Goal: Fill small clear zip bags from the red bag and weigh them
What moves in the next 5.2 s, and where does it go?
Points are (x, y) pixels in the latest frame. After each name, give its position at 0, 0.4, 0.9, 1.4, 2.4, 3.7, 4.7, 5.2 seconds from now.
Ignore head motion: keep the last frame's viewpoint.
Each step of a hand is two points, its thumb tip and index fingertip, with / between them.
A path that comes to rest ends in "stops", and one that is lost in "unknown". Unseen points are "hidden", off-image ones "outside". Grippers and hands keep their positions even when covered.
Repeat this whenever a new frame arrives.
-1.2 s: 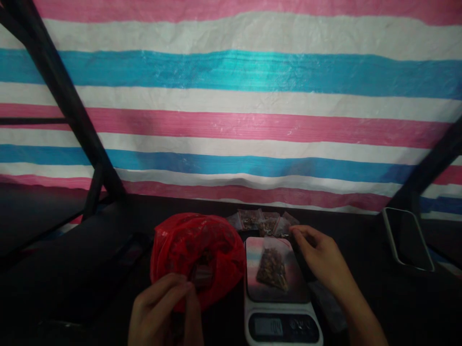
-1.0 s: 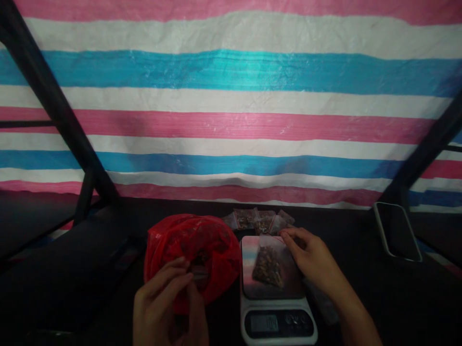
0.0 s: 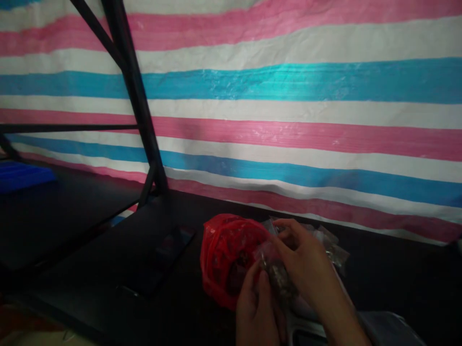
filled small clear zip bag: (276, 269) (263, 269) (259, 268) (261, 256) (323, 284) (299, 262) (263, 268) (269, 272)
left hand: (270, 262)/(269, 259) (257, 260)/(261, 261) (260, 260)/(261, 255) (252, 266)/(250, 242) (272, 293)/(278, 275) (281, 282)/(266, 254) (259, 251)/(257, 254) (264, 253)/(264, 255)
right hand: (270, 232)/(269, 224) (255, 235)/(252, 227) (254, 239)/(251, 232) (270, 243)/(268, 236) (351, 258)/(341, 258) (320, 247)/(326, 250) (263, 250)/(265, 240) (265, 258)/(260, 239)

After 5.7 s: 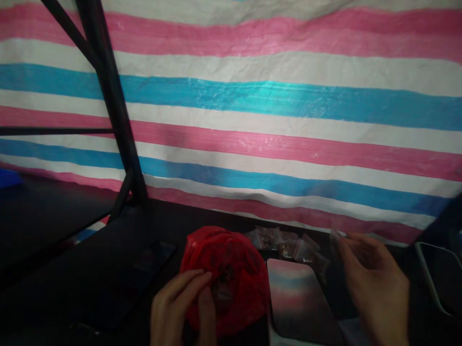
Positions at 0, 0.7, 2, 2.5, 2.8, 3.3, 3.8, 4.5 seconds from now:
filled small clear zip bag: (348, 252) (334, 267) stops
red plastic bag: (224, 278) (215, 272) (216, 278) (216, 278) (214, 275) (224, 275) (226, 273) (217, 270)
empty small clear zip bag: hidden hidden hidden hidden hidden (195, 292) (190, 284) (192, 275)
left hand: (198, 285)/(193, 268) (184, 275)/(173, 259) unknown
right hand: (333, 238)/(341, 237) (261, 294)/(244, 293) unknown

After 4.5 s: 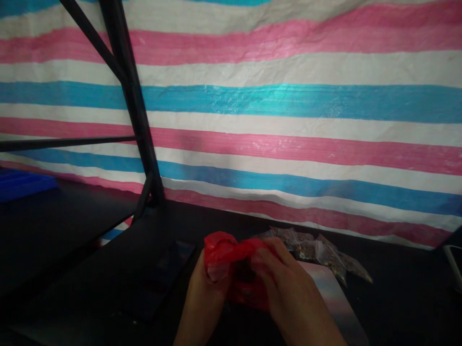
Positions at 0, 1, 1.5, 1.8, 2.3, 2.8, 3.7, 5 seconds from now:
red plastic bag: (240, 268) (236, 261) (241, 261) (243, 262) (236, 260) (246, 270) (240, 275) (239, 265)
left hand: (235, 262)/(228, 247) (234, 260)/(228, 253) (233, 262)/(224, 250) (232, 258)/(224, 245) (228, 256)/(224, 254) (231, 259)/(227, 261) (221, 257)/(222, 254) (234, 264)/(232, 264)
right hand: (265, 263)/(242, 249) (271, 269)/(253, 245) (259, 302)/(255, 278) unknown

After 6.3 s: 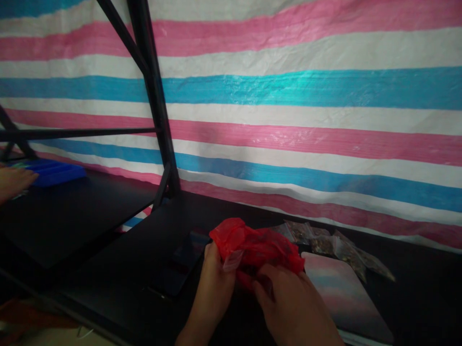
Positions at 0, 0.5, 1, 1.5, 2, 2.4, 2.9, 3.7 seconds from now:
red plastic bag: (256, 252) (263, 258) (250, 248) (253, 243) stops
empty small clear zip bag: (232, 261) (231, 262) (230, 259) (226, 261) (250, 283) (266, 286) (280, 289) (270, 294)
left hand: (243, 249)/(238, 235) (245, 248)/(240, 236) (244, 246)/(226, 230) (232, 257)/(227, 248) (240, 257)/(254, 254) (275, 264)/(284, 293) (280, 288)/(295, 290) (285, 315)/(290, 285)
right hand: (263, 280)/(256, 288) (267, 297)/(254, 276) (265, 254)/(254, 242) (244, 255)/(230, 257) (261, 261)/(245, 258) (288, 270)/(277, 283) (310, 290)/(290, 297) (298, 312)/(272, 322)

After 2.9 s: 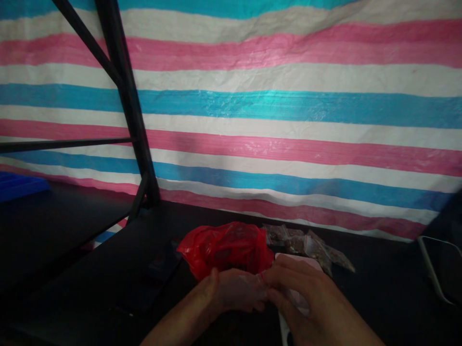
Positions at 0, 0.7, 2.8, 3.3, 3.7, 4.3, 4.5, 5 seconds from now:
red plastic bag: (227, 250) (227, 250) (238, 256) (235, 256) stops
empty small clear zip bag: (242, 291) (234, 297) (201, 272) (196, 272) (196, 268) (193, 253) (222, 264) (229, 268)
left hand: (234, 289)/(257, 290) (238, 314)/(251, 286) (203, 242)/(207, 245) (199, 242)/(207, 246) (201, 241)/(210, 242) (206, 243)/(192, 224) (235, 257)/(228, 237) (235, 266)/(238, 249)
right hand: (271, 289)/(252, 298) (261, 312)/(237, 325) (243, 280)/(235, 266) (241, 273)/(233, 259) (240, 275)/(230, 257) (248, 278)/(240, 263) (251, 277)/(240, 263) (246, 276)/(230, 256)

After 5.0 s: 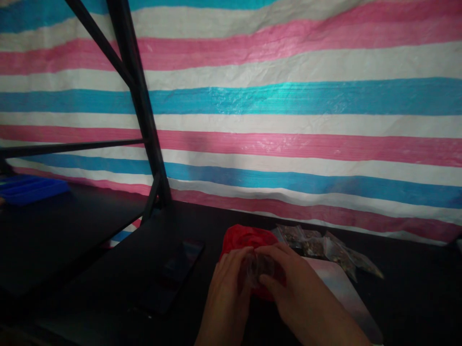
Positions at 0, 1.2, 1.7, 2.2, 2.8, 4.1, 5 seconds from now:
red plastic bag: (250, 255) (250, 258) (257, 268) (260, 266) (264, 266) (250, 270) (244, 274)
empty small clear zip bag: (248, 270) (217, 268) (224, 270) (231, 272) (233, 269) (214, 265) (203, 267)
small clear plastic scoop: (264, 266) (260, 267) (275, 277) (270, 271) (266, 265) hidden hidden
left hand: (253, 269)/(256, 251) (227, 253)/(224, 257) unknown
right hand: (266, 280)/(248, 258) (267, 278)/(255, 269) (285, 289)/(269, 275) unknown

